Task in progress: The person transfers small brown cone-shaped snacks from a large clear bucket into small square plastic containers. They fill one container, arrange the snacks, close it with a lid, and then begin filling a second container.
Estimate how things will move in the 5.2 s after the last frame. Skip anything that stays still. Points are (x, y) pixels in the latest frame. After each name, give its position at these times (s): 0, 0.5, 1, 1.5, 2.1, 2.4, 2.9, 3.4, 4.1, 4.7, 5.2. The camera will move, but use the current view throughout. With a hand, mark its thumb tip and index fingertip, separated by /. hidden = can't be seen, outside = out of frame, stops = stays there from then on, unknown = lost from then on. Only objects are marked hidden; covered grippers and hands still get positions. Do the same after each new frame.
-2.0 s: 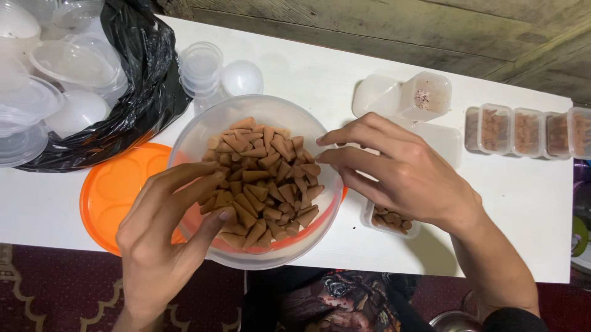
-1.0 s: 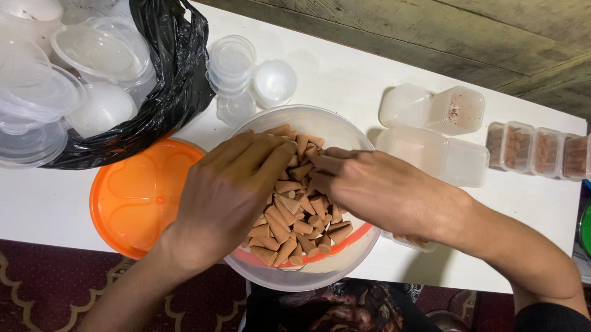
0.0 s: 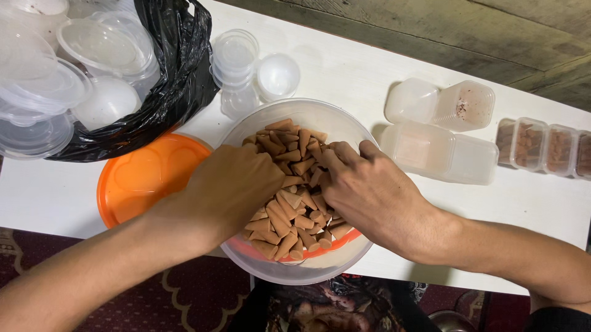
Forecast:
brown cone-shaped snack: hidden hidden hidden hidden hidden hidden hidden (322, 215) (425, 235) (504, 240) (491, 242)
brown cone-shaped snack: hidden hidden hidden hidden hidden hidden (269, 183) (273, 185) (386, 248) (412, 234) (423, 229)
left hand: (250, 177)/(254, 199) (258, 184)/(259, 187) (249, 176)/(249, 197) (282, 191)/(278, 203) (308, 204)/(283, 213) (280, 211)/(289, 215) (260, 190)/(268, 181) (266, 198)/(288, 164) (381, 260)/(390, 238) (458, 261)/(460, 254) (421, 232)/(421, 234)
right hand: (347, 182)/(356, 202) (347, 177)/(356, 201) (358, 186)/(340, 181) (351, 185)/(346, 194) (333, 189)/(333, 186) (318, 216)/(313, 196) (304, 230)/(315, 212) (330, 233)/(333, 212) (438, 251)/(410, 228) (511, 253)/(500, 231) (500, 252)/(487, 238)

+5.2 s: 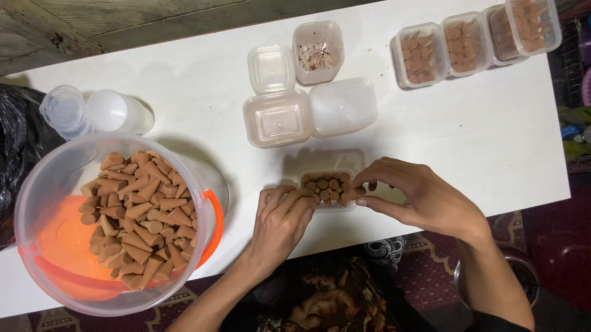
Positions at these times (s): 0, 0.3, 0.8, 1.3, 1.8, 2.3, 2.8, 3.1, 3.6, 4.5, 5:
brown cone-shaped snack: (352, 195) (352, 195) (343, 199) (339, 201) (342, 199) (342, 198) (323, 202) (317, 204) stops
left hand: (313, 203)/(314, 204) (319, 218)/(310, 202) (320, 219)/(314, 199) (334, 229)/(328, 206) (337, 222)/(336, 193) (323, 220)/(328, 192) (316, 220)/(316, 208) (310, 219)/(310, 208) (323, 226)/(317, 197) (311, 218)/(307, 203) (311, 222)/(305, 202)
right hand: (359, 203)/(350, 190) (358, 202)/(351, 192) (344, 211)/(340, 204) (338, 212)/(338, 210) (342, 208)/(341, 207) (341, 205)/(340, 202) (325, 210)/(321, 207) (320, 209)/(315, 209) (318, 211)/(317, 211) (322, 220)/(319, 218) (324, 217)/(322, 212)

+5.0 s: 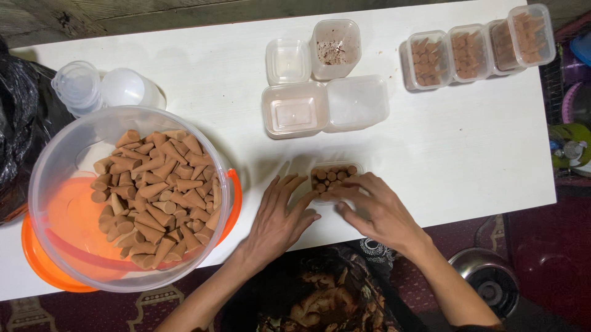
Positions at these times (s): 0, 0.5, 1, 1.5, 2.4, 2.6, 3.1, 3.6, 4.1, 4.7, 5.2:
brown cone-shaped snack: (326, 196) (333, 187) (334, 186) hidden hidden hidden hidden hidden hidden hidden hidden
left hand: (319, 212)/(315, 193) (328, 209)/(322, 185) (328, 209)/(324, 183) (333, 214)/(327, 194) (327, 214)/(324, 193) (328, 214)/(325, 194) (328, 213)/(324, 190) (328, 212)/(325, 191) (328, 214)/(325, 193) (326, 217)/(328, 197) (266, 331)/(277, 314)
right hand: (335, 207)/(332, 203) (343, 197)/(341, 197) (338, 196)/(336, 196) (332, 191)/(327, 187) (336, 196)/(332, 191) (334, 195)/(332, 189) (332, 192)/(332, 189) (334, 192)/(331, 188) (335, 192)/(328, 185) (337, 193)/(329, 189) (310, 182)/(296, 168)

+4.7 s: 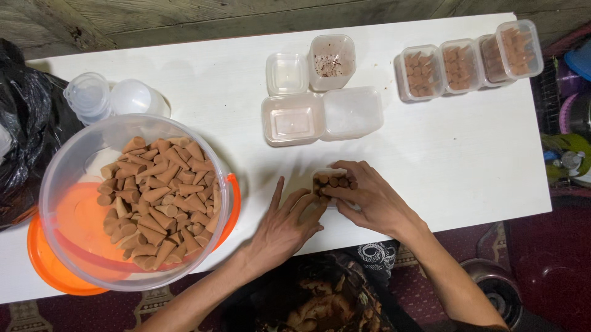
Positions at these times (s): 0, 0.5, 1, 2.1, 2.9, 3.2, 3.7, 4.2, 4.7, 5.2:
brown cone-shaped snack: hidden hidden hidden hidden (133, 194) (113, 195) (62, 195) (89, 198) (47, 181) (14, 162)
left hand: (323, 223)/(326, 203) (262, 327)/(272, 310) (61, 243)/(48, 226) (122, 187)/(113, 194) (135, 211)/(115, 183) (96, 211)/(107, 190) (52, 206)/(55, 184) (87, 208)/(91, 192) (31, 186)/(36, 165) outside/(3, 154)
right hand: (334, 199)/(327, 195) (306, 187)/(293, 174) (149, 193)/(132, 186) (234, 189)/(203, 206) (144, 194)/(145, 180) (137, 192)/(139, 178) (143, 194)/(133, 156) (142, 194)/(140, 178) (137, 149)/(134, 143) (178, 210)/(179, 196)

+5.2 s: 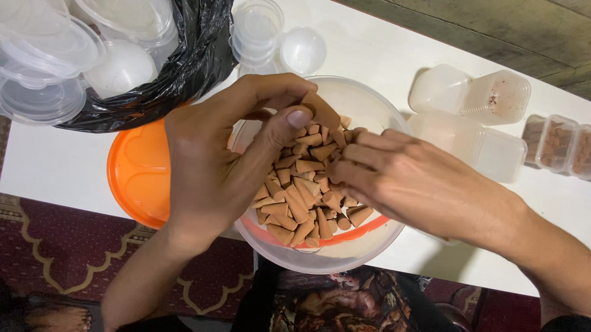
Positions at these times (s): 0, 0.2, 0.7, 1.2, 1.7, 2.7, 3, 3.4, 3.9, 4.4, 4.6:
brown cone-shaped snack: (320, 110) (330, 98) (330, 114) (327, 114) (326, 117) (328, 128) stops
left hand: (303, 104)/(305, 94) (313, 100)/(311, 85) (315, 121)/(313, 102) (310, 121)/(305, 102) (312, 130)/(306, 105) (313, 134)/(313, 116) (316, 136)/(315, 115) (316, 135)/(313, 116) (309, 131)/(313, 116) (312, 133)/(313, 121) (311, 134)/(312, 113)
right hand: (343, 198)/(342, 182) (339, 214)/(329, 185) (333, 207)/(349, 208) (349, 169)/(354, 153) (339, 193)/(343, 191) (345, 187)/(356, 193) (352, 223)/(383, 228) (351, 207)/(360, 223) (351, 222)/(353, 218) (359, 150)/(361, 139) (379, 158)/(328, 139)

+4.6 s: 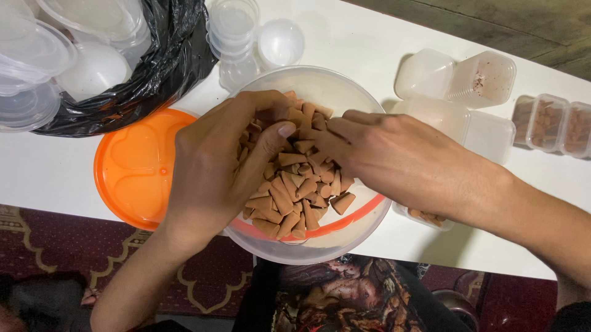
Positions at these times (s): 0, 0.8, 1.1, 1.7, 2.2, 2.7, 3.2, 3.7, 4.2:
brown cone-shaped snack: (298, 117) (299, 122) (298, 121) (296, 118) (296, 119) (296, 121) (298, 122) (359, 167) (531, 282)
brown cone-shaped snack: hidden hidden hidden hidden hidden hidden (341, 164) (437, 149) (586, 213)
left hand: (284, 124)/(284, 104) (285, 129)/(286, 113) (287, 126)/(284, 110) (287, 128)/(289, 104) (288, 126)/(291, 106) (285, 127)/(292, 109) (290, 129)/(294, 110) (346, 167)/(347, 158) (529, 286)/(528, 274)
right hand: (362, 146)/(309, 130) (338, 145)/(343, 151) (344, 178)/(339, 188) (344, 177)/(351, 179) (369, 157)/(362, 190) (335, 182)/(363, 190) (344, 167)/(351, 172) (455, 154)/(439, 136) (580, 220)/outside

